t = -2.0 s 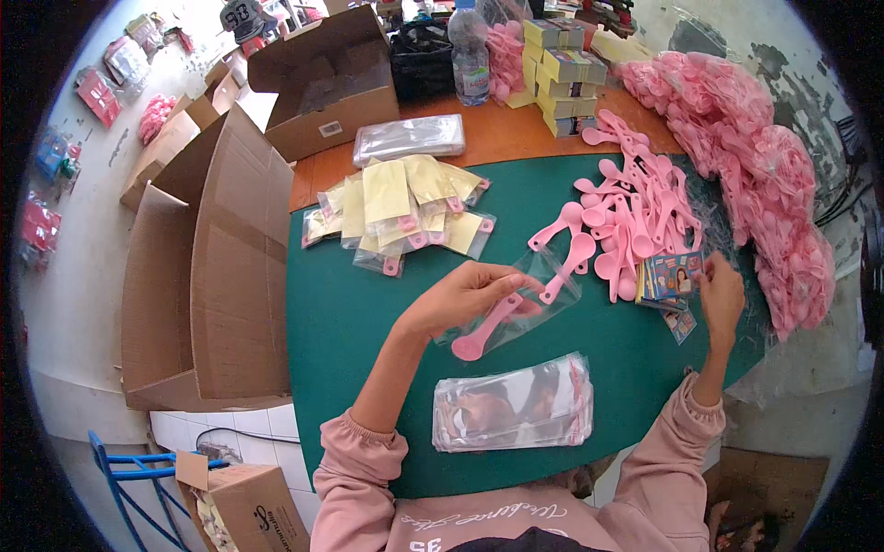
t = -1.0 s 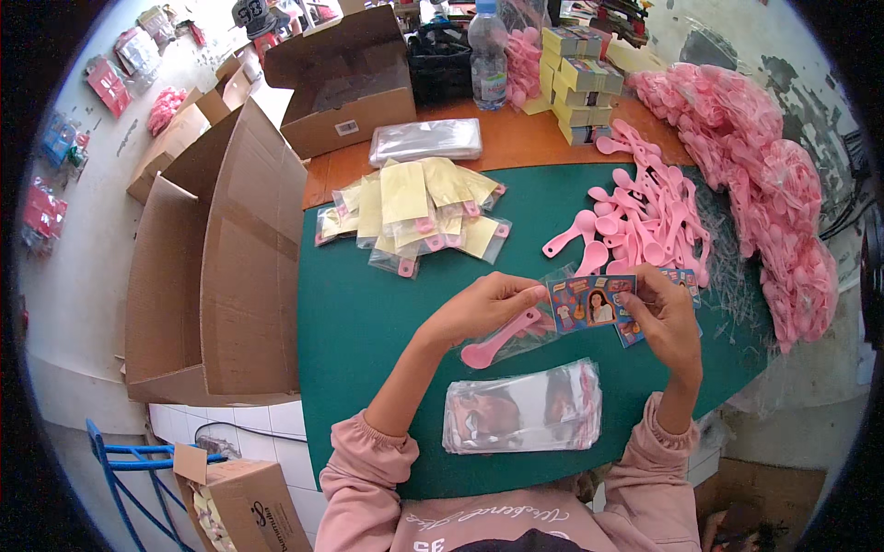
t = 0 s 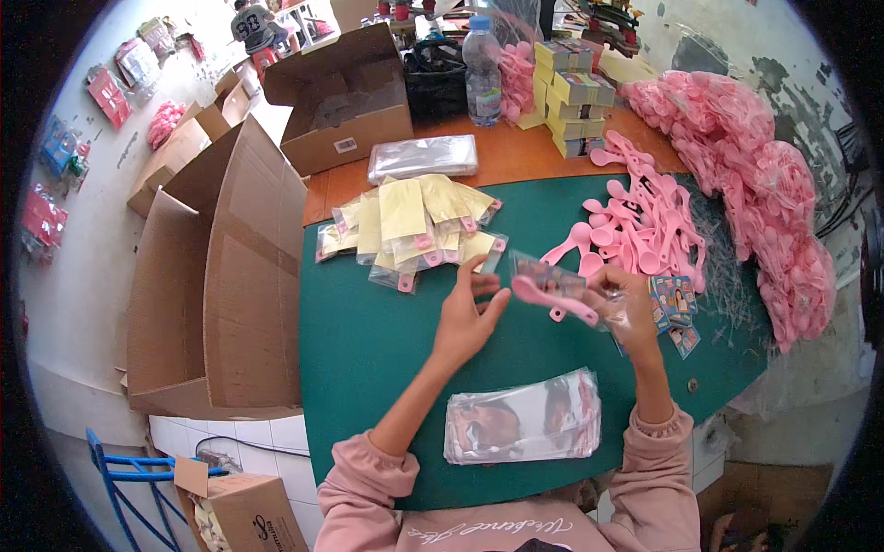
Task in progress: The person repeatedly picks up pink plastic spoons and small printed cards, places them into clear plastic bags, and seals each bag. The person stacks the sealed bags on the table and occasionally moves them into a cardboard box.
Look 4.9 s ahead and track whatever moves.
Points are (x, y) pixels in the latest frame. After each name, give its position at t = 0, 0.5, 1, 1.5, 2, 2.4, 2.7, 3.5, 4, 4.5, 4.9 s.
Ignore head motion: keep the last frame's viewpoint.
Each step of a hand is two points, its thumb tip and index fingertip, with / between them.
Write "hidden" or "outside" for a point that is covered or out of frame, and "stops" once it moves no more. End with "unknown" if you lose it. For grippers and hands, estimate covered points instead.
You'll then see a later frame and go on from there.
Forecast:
clear plastic bag: (566, 291) (513, 316) (512, 312) (512, 308) (511, 304) (521, 297) (517, 296) (512, 303) (508, 303) (469, 282) (469, 282)
pink plastic spoon: (555, 301) hidden hidden hidden (522, 300) (533, 290) (530, 298) (524, 306) (521, 307) (477, 292) (477, 292)
printed card with yellow back: (552, 282) (512, 299) (511, 298) (511, 291) (509, 287) (518, 280) (517, 287) (509, 294) (505, 293) (473, 276) (473, 276)
pink plastic spoon: (577, 282) (577, 282) (577, 282) (577, 282) (577, 282) (577, 282) (577, 282) (577, 282) (577, 282) (586, 281) (584, 320)
left hand: (509, 301)/(493, 259) (495, 353)/(482, 309) (496, 353)/(482, 314) (498, 349)/(477, 307) (503, 341)/(512, 337) (502, 346)/(507, 333) (502, 339)/(499, 331) (498, 335)/(489, 339) (496, 332)/(488, 322) (511, 357)/(506, 335) (548, 381)/(545, 370)
right hand: (574, 304)/(577, 294) (525, 373)/(525, 354) (512, 377)/(511, 364) (520, 368)/(524, 362) (658, 262)/(662, 235) (552, 328)/(552, 314) (543, 338)/(545, 327) (537, 326)/(545, 322) (534, 326)/(531, 312) (558, 319)/(548, 296) (610, 285)/(608, 270)

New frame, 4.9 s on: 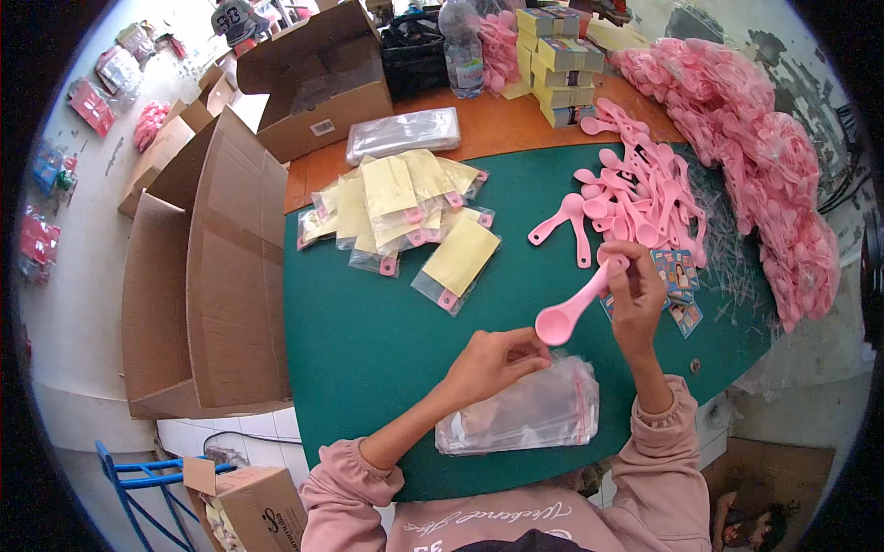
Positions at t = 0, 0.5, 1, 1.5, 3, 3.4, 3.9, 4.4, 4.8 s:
clear plastic bag: (519, 400) (504, 351) (521, 332) (517, 332) (510, 321) (511, 333) (523, 326) (550, 297) (527, 268)
pink plastic spoon: (580, 299) (566, 295) (547, 306) (564, 286) (484, 345) (487, 351) (513, 343) (549, 307) (544, 293)
printed card with yellow back: (638, 300) (638, 300) (638, 300) hidden (608, 264) (563, 311) (533, 312) (540, 287) (528, 249)
left hand: (544, 364)/(541, 353) (517, 322)/(514, 309) (521, 316)/(520, 299) (518, 311)/(517, 295) (522, 295)/(541, 306) (529, 309)/(530, 325) (511, 327)/(517, 275) (508, 300)/(495, 240) (505, 312)/(487, 281)
right hand: (608, 262)/(604, 245) (605, 261)/(604, 251) (575, 274)/(572, 263) (597, 262)/(598, 251) (631, 276)/(634, 260) (588, 308)/(590, 307) (555, 313)/(570, 308) (565, 298)/(577, 293) (535, 343)/(529, 311)

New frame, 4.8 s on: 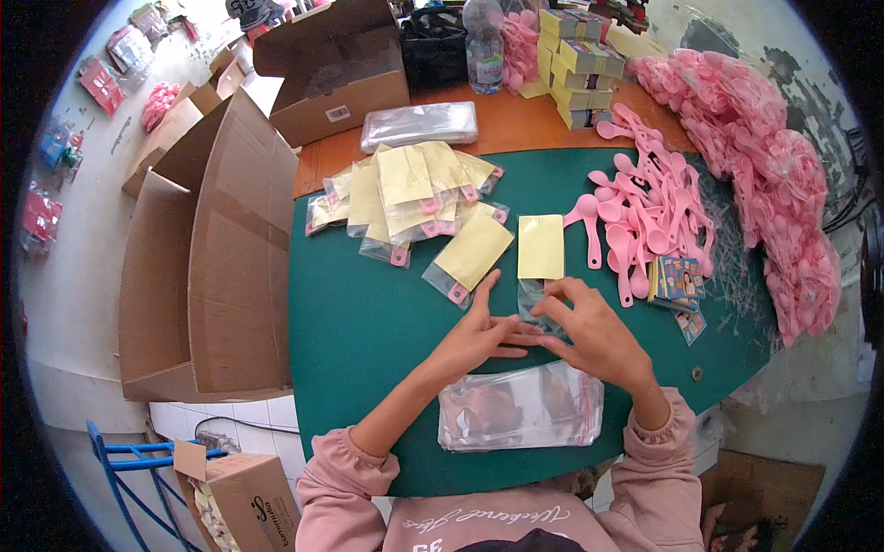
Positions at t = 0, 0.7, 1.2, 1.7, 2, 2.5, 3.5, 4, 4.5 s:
clear plastic bag: (541, 266) (535, 273) (531, 278) (533, 279) (535, 275) (535, 277) (530, 269) (532, 270) (519, 248)
pink plastic spoon: (554, 292) (546, 267) (541, 268) (542, 269) (542, 263) (540, 266) (537, 272) (539, 272) (521, 253)
printed card with yellow back: (541, 247) (534, 256) (531, 255) (532, 256) (533, 250) (534, 254) (529, 260) (532, 261) (519, 237)
left hand: (515, 309)/(498, 277) (513, 317)/(481, 270) (525, 322)/(535, 312) (525, 325)/(529, 326) (515, 327)/(521, 318) (514, 315)/(512, 298) (513, 307)/(503, 303) (514, 306)/(507, 273) (340, 198)/(334, 181)
right hand: (544, 342)/(541, 310) (544, 348)/(548, 338) (609, 287)/(606, 248) (554, 308)/(556, 293) (559, 301)/(564, 291) (558, 309)/(563, 300) (556, 293)/(562, 288) (556, 295)/(552, 278) (530, 260)/(526, 259)

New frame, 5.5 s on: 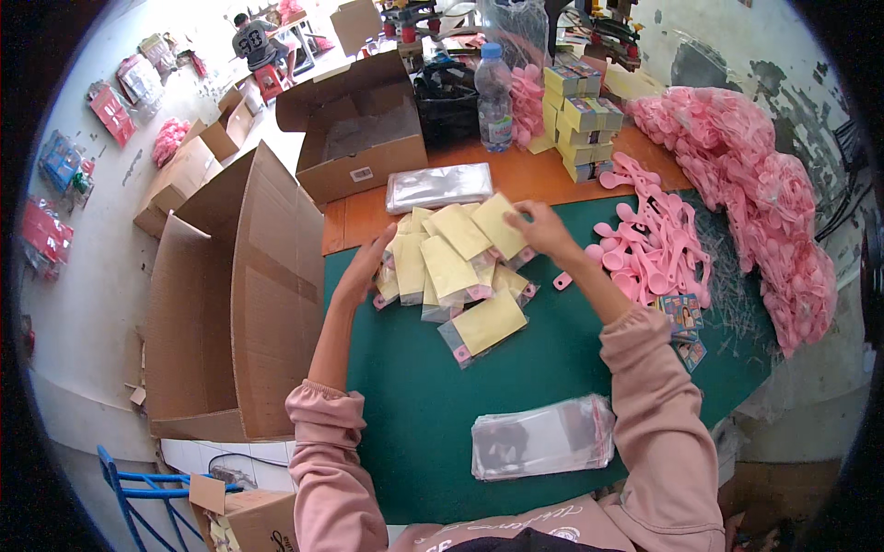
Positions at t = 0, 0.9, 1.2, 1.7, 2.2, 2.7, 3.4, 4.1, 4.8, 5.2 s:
clear plastic bag: (483, 328) (483, 328) (483, 328) (525, 353) (520, 344) (522, 318) (173, 259) hidden hidden hidden
pink plastic spoon: (486, 337) (486, 337) (486, 337) (529, 362) (525, 353) (519, 328) hidden hidden hidden hidden
printed card with yellow back: (489, 323) (489, 323) (489, 323) (530, 348) (527, 339) (529, 318) (173, 259) hidden hidden hidden
bunch of yellow spoon packets: (442, 255) (438, 279) (411, 268) (167, 243) hidden hidden hidden hidden hidden hidden
yellow spoon packet: (512, 284) (512, 284) (512, 284) (506, 307) (509, 316) (517, 306) (179, 241) hidden hidden hidden
bunch of pink plastic spoons: (631, 255) (631, 255) (631, 255) (631, 255) (631, 255) (631, 255) (631, 255) (590, 261) (571, 257) (571, 257)
pink plastic spoon: hidden hidden hidden hidden hidden hidden hidden hidden (570, 306) (608, 358)
left hand: (396, 232)/(374, 239) (435, 273)/(433, 260) (397, 254)/(400, 240) (153, 273)/(149, 236) (220, 322)/(220, 332) (153, 242)/(151, 239) (177, 284)/(186, 278) (262, 285)/(249, 248) (575, 413)/(571, 398) (567, 392)/(569, 382)
right hand: (507, 219)/(510, 215) (447, 298)/(461, 230) (522, 245)/(519, 222) (523, 359)/(514, 293) (521, 361)/(515, 306) (523, 331)/(533, 293) (603, 309)/(607, 283) (584, 295)/(593, 256) (588, 322)/(582, 308) (611, 318)/(609, 307)

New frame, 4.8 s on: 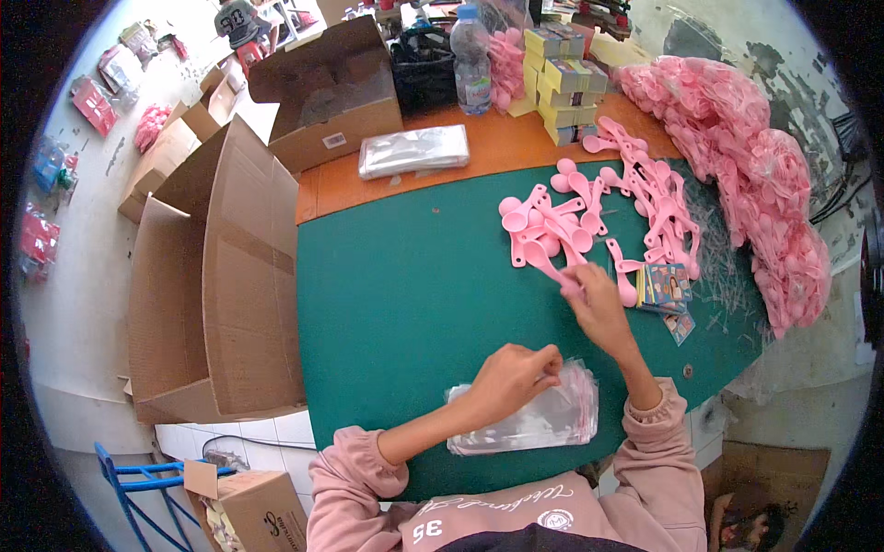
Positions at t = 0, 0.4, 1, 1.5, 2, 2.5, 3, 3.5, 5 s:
clear plastic bag: (525, 411) (523, 403) (514, 359) (508, 355) (520, 338) (521, 312) (510, 309) (510, 323) (494, 294)
pink plastic spoon: (552, 270) (592, 326) (576, 296) (562, 308) (547, 319) (497, 334) (483, 326) (488, 335) hidden
printed card with yellow back: hidden hidden hidden hidden (664, 279) (664, 279) (666, 284) (580, 292) (484, 276)
left hand: (558, 384)/(553, 368) (549, 361)/(551, 351) (530, 327)/(527, 315) (531, 332)/(533, 309) (531, 309)/(537, 303) (530, 289)/(541, 298) (510, 283)/(524, 293) (519, 295)/(527, 308) (493, 320)/(473, 286)
right hand: (572, 287)/(566, 273) (595, 283)/(594, 272) (610, 266)/(615, 257) unknown

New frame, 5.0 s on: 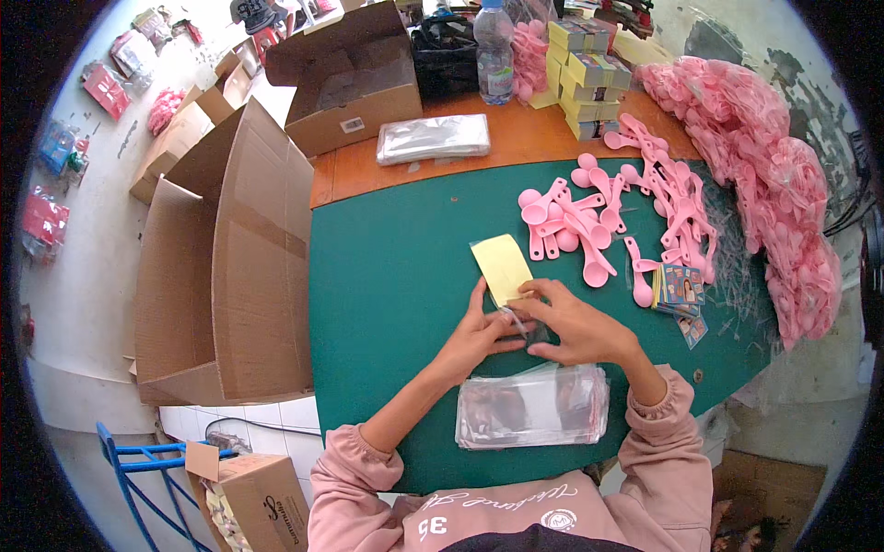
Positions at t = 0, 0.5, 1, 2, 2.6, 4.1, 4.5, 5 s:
clear plastic bag: (510, 287) (515, 264) (515, 267) (516, 272) (514, 266) (438, 240) stops
pink plastic spoon: hidden hidden (527, 256) (527, 259) (526, 266) (449, 246) stops
printed card with yellow back: (503, 269) (512, 244) (510, 249) (511, 249) (512, 256) (439, 230) stops
clear plastic bag: hidden hidden hidden (537, 396) (537, 396) (556, 341) (549, 328) (528, 337)
pink plastic spoon: hidden hidden hidden hidden (595, 258) (598, 278) (588, 279) (587, 278)
left hand: (509, 314)/(489, 278) (506, 315)/(488, 276) (507, 315)/(489, 274) (494, 305)/(501, 297) (499, 305)/(492, 297) (548, 327)/(541, 324) (542, 309)/(539, 297) (540, 307)/(539, 292)
right hand: (532, 342)/(517, 307) (531, 317)/(524, 295) (519, 333)/(522, 321) (546, 307)/(547, 294) (539, 290)/(549, 280) (619, 258)/(622, 238) (608, 267)/(617, 242) (609, 266)/(619, 240)

